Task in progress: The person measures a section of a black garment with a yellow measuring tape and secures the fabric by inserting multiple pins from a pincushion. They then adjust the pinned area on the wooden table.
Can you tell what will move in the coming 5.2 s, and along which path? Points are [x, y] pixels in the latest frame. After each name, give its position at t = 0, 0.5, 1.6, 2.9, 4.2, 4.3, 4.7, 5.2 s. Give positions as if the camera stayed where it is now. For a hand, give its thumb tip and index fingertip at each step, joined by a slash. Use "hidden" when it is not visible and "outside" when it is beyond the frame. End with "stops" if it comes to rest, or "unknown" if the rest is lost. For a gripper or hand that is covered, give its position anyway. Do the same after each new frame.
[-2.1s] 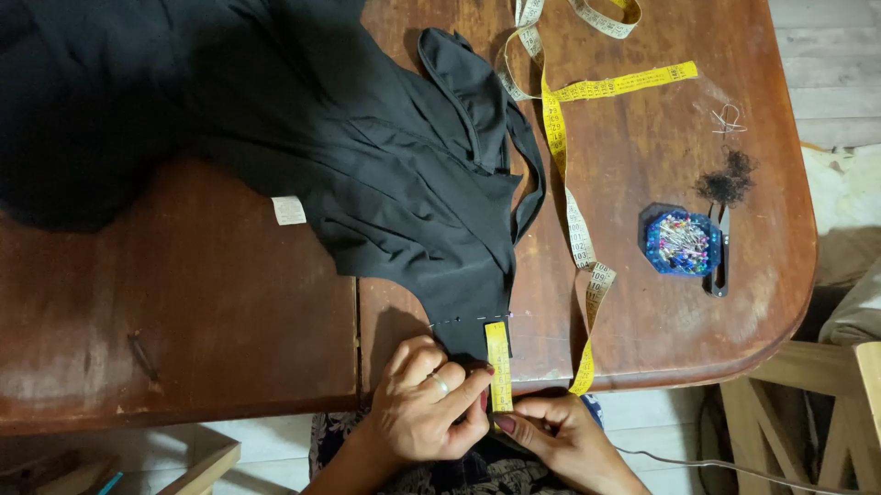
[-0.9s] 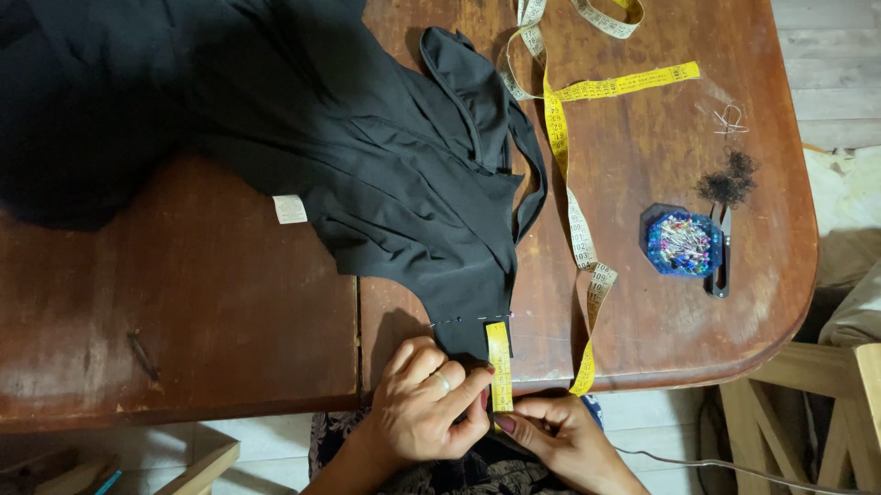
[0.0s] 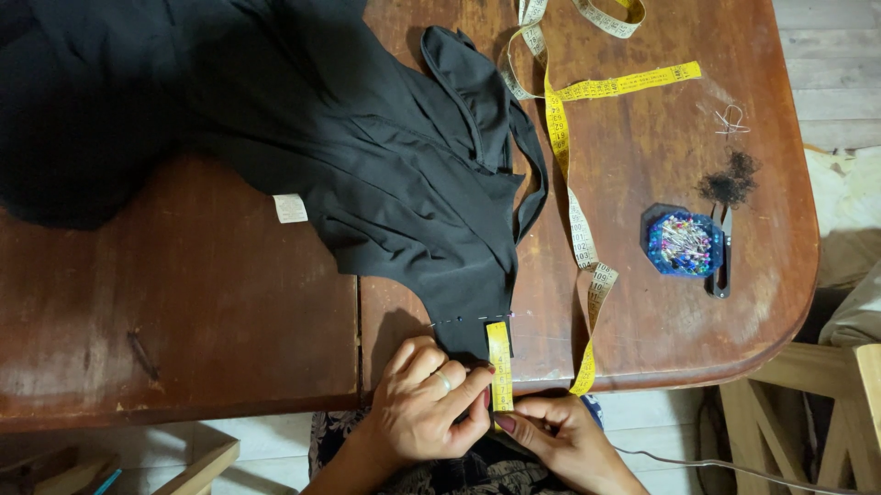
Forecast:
small white tailor's chalk: hidden hidden hidden hidden [548, 309] [543, 318] [540, 412] [515, 447]
left hand: [483, 387]/[490, 371] [485, 383]/[488, 373] [499, 386]/[506, 366] [517, 411]/[508, 358] [494, 438]/[504, 361] [491, 437]/[504, 361] [497, 445]/[506, 365] [493, 448]/[507, 377]
right hand: [498, 423]/[492, 436] [498, 422]/[487, 433] [500, 422]/[489, 433] [502, 421]/[486, 425] [547, 325]/[544, 307] [546, 338]/[541, 327] [551, 426]/[543, 415] [517, 453]/[520, 449]

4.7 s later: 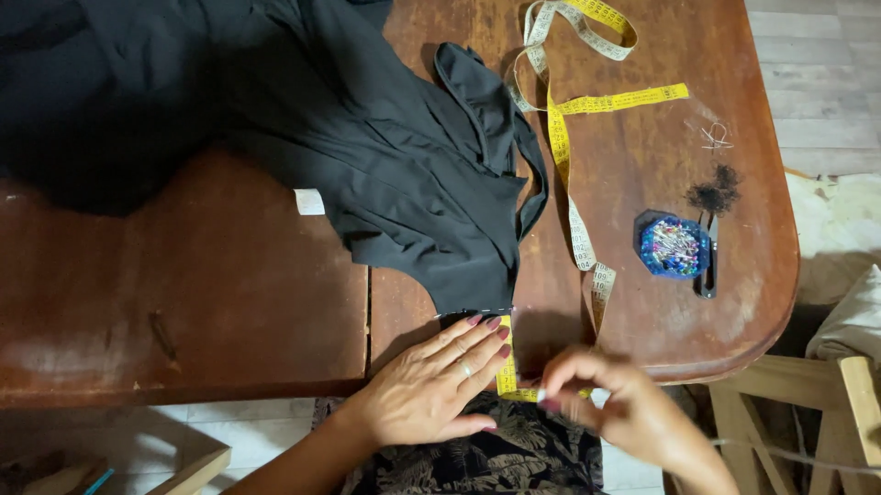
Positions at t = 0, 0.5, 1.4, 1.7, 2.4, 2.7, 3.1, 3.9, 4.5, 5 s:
small white tailor's chalk: [541, 395] [517, 429] [527, 314] [510, 312] [519, 313] [523, 313] [526, 320] [528, 311] [503, 311] hidden
left hand: [500, 426]/[510, 349] [496, 427]/[511, 360] [488, 430]/[509, 357] [486, 430]/[507, 359] [479, 428]/[505, 360] [480, 433]/[507, 360] [478, 433]/[507, 356] stops
right hand: [552, 409]/[544, 397] [519, 435]/[522, 430] [538, 331]/[530, 313] [518, 323]/[510, 310] [520, 328]/[503, 316] [547, 325]/[523, 317] [541, 335]/[529, 321] [540, 321]/[527, 304] [514, 321]/[503, 305] [510, 317]/[491, 312]

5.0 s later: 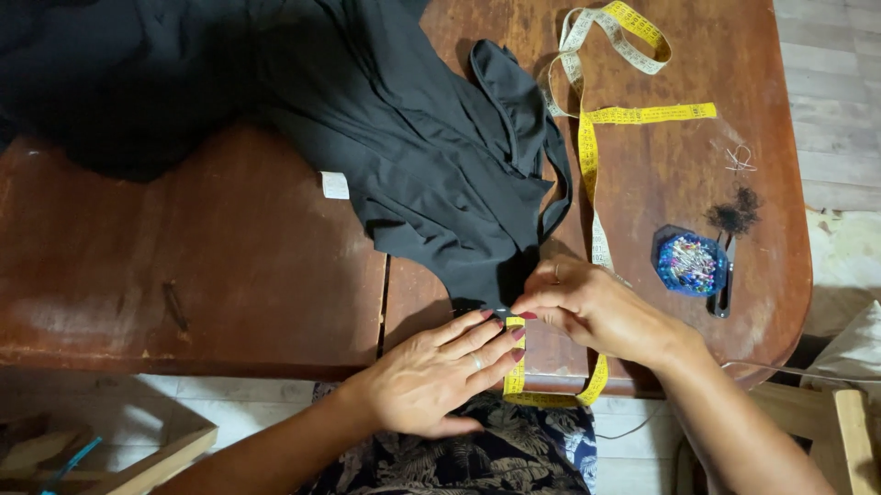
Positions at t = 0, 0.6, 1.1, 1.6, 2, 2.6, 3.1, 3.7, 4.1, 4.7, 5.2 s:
left hand: [480, 431]/[519, 355] [498, 434]/[513, 356] [505, 430]/[518, 340] [507, 430]/[520, 334] [509, 429]/[518, 334] [509, 430]/[521, 333] [508, 428]/[519, 333] [508, 430]/[521, 333] [508, 429]/[520, 338] [509, 429]/[520, 337] [509, 378]/[521, 376]
right hand: [530, 319]/[511, 313] [531, 321]/[511, 316] [537, 318]/[517, 320] [535, 317]/[518, 320] [533, 315]/[513, 319] [536, 313]/[508, 319] [539, 314]/[513, 321] [541, 311]/[514, 324] [528, 316]/[510, 325] [532, 313]/[507, 324] [679, 317]/[666, 313]

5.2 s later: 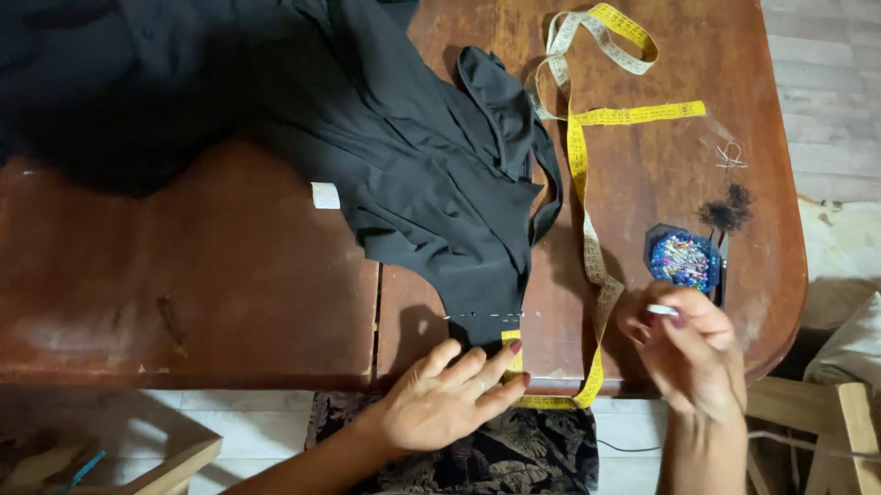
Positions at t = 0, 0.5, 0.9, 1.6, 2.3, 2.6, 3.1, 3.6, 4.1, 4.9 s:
small white tailor's chalk: [662, 311] [653, 310] [605, 333] [537, 400] [515, 372] [524, 353] [521, 353] [527, 355] [533, 356] [540, 350]
left hand: [503, 381]/[514, 378] [526, 398]/[519, 386] [471, 382]/[481, 376] [481, 373]/[494, 363] [485, 365]/[487, 366] [483, 366]/[486, 364] [481, 365]/[489, 363] [473, 368]/[489, 364] stops
right hand: [668, 314]/[654, 311] [651, 327]/[650, 325] [611, 351]/[609, 330] [546, 407]/[534, 395] [533, 383]/[525, 363] [539, 373]/[531, 357] [535, 372]/[526, 352] [538, 368]/[530, 352] [543, 366]/[534, 350] [547, 362]/[539, 348]

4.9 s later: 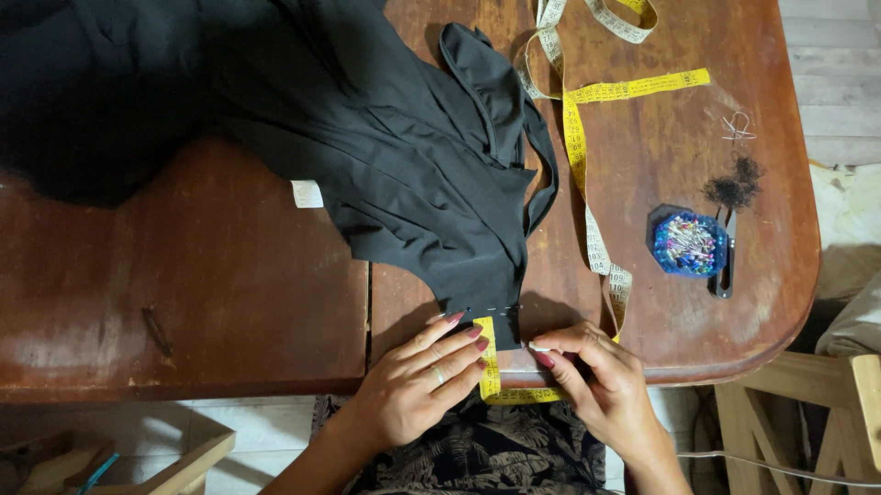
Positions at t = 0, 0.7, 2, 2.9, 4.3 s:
small white tailor's chalk: [537, 346] [543, 338] [481, 317] [489, 311] [482, 317]
left hand: [470, 373]/[483, 368] [477, 371]/[486, 368] [485, 409]/[495, 353] [491, 433]/[484, 342] [477, 439]/[484, 347]
right hand: [544, 358]/[536, 345] [550, 356]/[543, 335] [490, 324]/[480, 314] [497, 319]/[485, 303] [488, 321]/[483, 309]

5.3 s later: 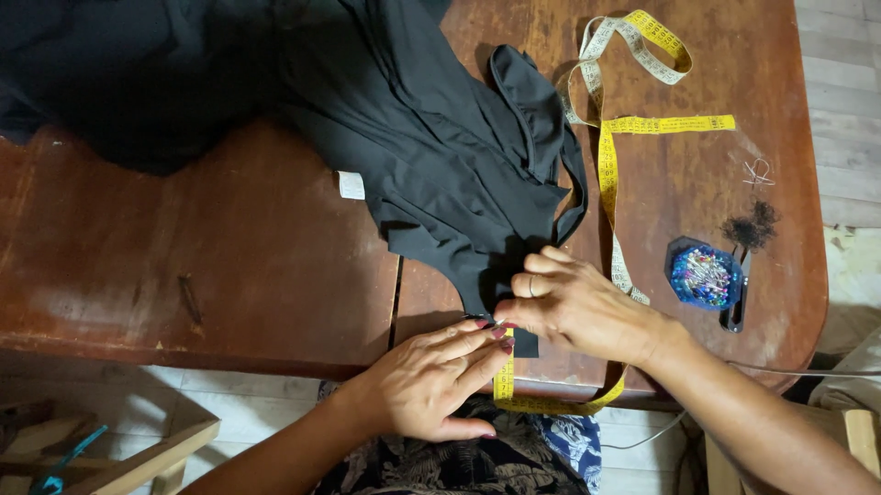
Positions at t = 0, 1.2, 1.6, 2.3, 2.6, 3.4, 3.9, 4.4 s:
small white tailor's chalk: [501, 323] [495, 324] [518, 316] [505, 324] [504, 323] [511, 322] [625, 323] [613, 408]
left hand: [496, 438]/[508, 350] [499, 437]/[509, 350] [499, 437]/[509, 352] [502, 437]/[511, 350] [503, 434]/[510, 352] [504, 436]/[511, 350] [498, 391]/[523, 371] [502, 411]/[505, 402]
right hand: [502, 328]/[499, 315] [501, 319]/[493, 308] [530, 317]/[517, 307] [513, 316]/[506, 308] [513, 316]/[504, 309] [519, 316]/[511, 306] [635, 327]/[626, 312] [618, 410]/[612, 400]

